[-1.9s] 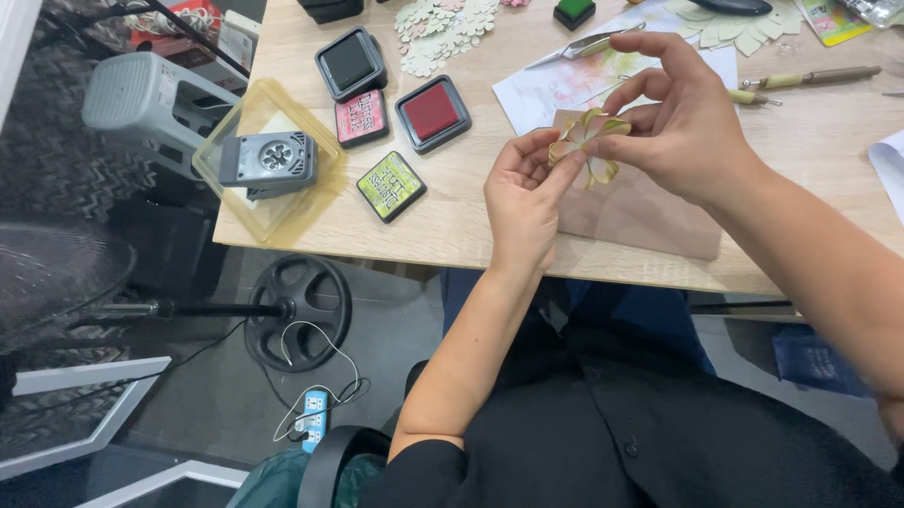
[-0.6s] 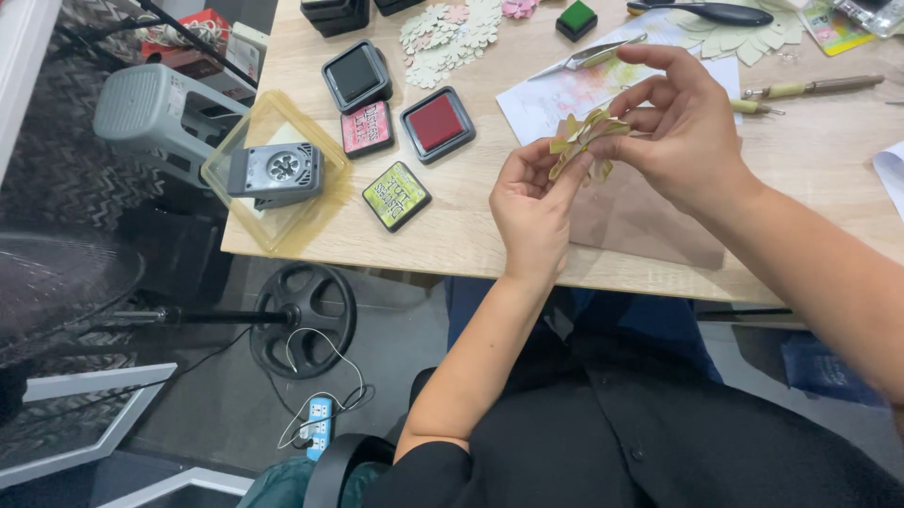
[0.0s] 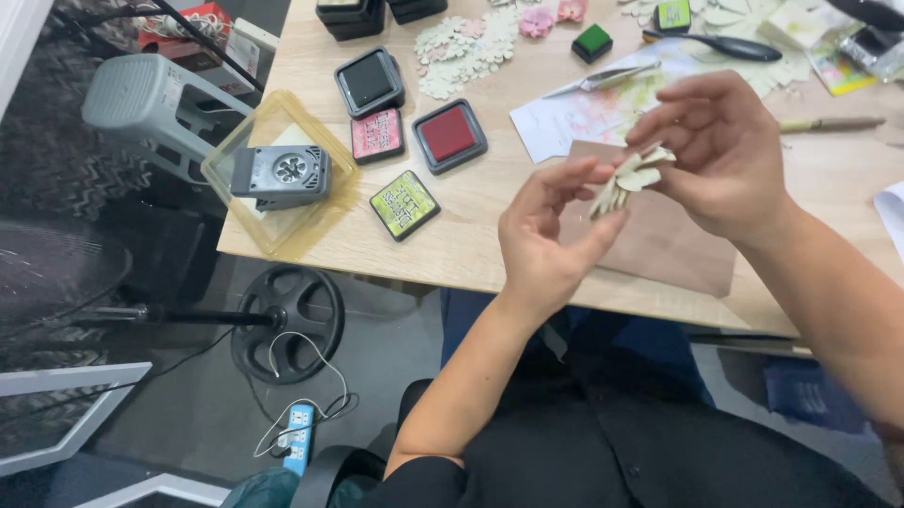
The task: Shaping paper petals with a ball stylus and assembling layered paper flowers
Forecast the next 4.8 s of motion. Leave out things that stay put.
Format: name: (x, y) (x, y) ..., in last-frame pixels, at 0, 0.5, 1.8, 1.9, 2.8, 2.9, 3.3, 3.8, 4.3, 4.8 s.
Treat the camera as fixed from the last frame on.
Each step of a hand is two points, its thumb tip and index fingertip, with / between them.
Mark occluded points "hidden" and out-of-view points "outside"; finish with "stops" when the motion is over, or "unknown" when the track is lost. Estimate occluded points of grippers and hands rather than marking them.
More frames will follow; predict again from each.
yellow and pink layered paper flower: (630, 179) (626, 200) (620, 209) (616, 208) (604, 187) (603, 185) (602, 181) (605, 185) (601, 191) (596, 197)
left hand: (616, 206)/(587, 161) (594, 205)/(589, 187) (585, 193)/(587, 193) (584, 193)/(588, 196) (579, 189)/(577, 176) (578, 187)/(579, 172) (562, 172)/(568, 165) (567, 183)/(565, 167) (561, 174)/(566, 153) (559, 180)/(547, 168)
right hand: (637, 177)/(664, 97) (644, 194)/(662, 166) (638, 206)/(630, 183) (629, 203)/(622, 185) (610, 184)/(608, 162) (606, 183)/(603, 153) (603, 183)/(605, 145) (608, 176)/(607, 143) (606, 190)/(600, 149) (600, 192)/(603, 161)

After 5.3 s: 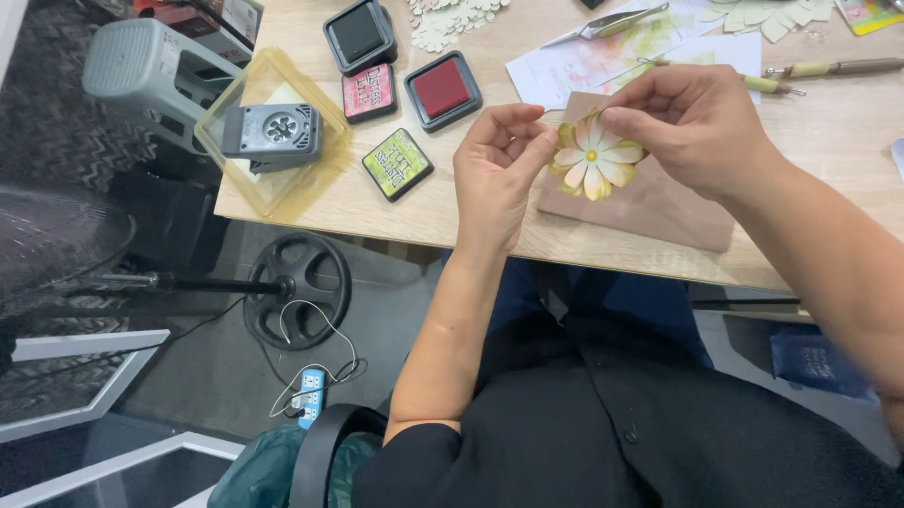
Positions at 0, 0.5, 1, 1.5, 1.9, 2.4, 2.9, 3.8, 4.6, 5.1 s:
yellow and pink layered paper flower: (593, 155) (596, 140) (613, 165) (610, 160) (612, 158) (612, 157) (617, 154) (604, 167) (609, 166) (588, 161)
left hand: (553, 134)/(539, 114) (562, 154)/(558, 126) (575, 145)/(578, 140) (609, 184)/(604, 134) (608, 206)/(598, 115) (608, 193)/(594, 138) (612, 203)/(595, 110) (600, 184)/(598, 142) (605, 169)/(589, 160) (590, 207)/(571, 124)
right hand: (602, 118)/(605, 116) (607, 104)/(605, 97) (624, 113)/(608, 116) (619, 193)/(606, 130) (633, 197)/(615, 122) (619, 202)/(592, 132) (641, 194)/(633, 111) (624, 167)/(609, 152) (618, 157)/(615, 147) (610, 208)/(591, 127)

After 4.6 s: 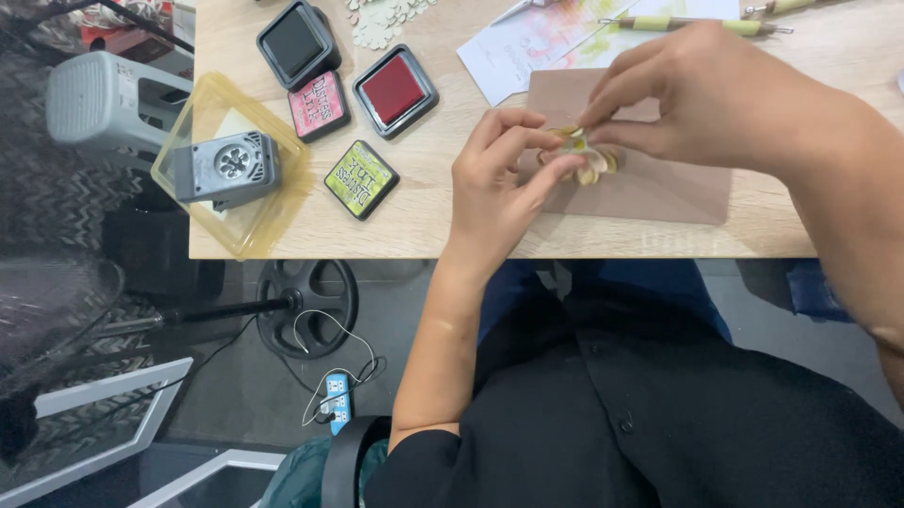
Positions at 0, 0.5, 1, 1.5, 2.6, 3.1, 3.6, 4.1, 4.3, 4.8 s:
yellow and pink layered paper flower: (581, 155) (558, 151) (559, 153) (559, 138) (562, 131) (552, 129) (546, 126) (556, 136) (558, 135) (579, 126)
left hand: (576, 159)/(558, 152) (567, 201)/(532, 114) (584, 183)/(553, 103) (588, 171)/(528, 94) (559, 135)/(523, 84) (549, 132)/(519, 87) (544, 130)/(514, 87) (557, 135)/(522, 79) (559, 133)/(526, 78) (580, 124)/(552, 57)
right hand: (590, 142)/(585, 129) (591, 197)/(558, 108) (615, 99)/(588, 83) (602, 105)/(590, 69) (599, 87)/(581, 50) (604, 97)/(582, 62) (603, 105)/(587, 63) (605, 93)/(586, 56) (605, 94)/(590, 58) (601, 58)/(573, 54)

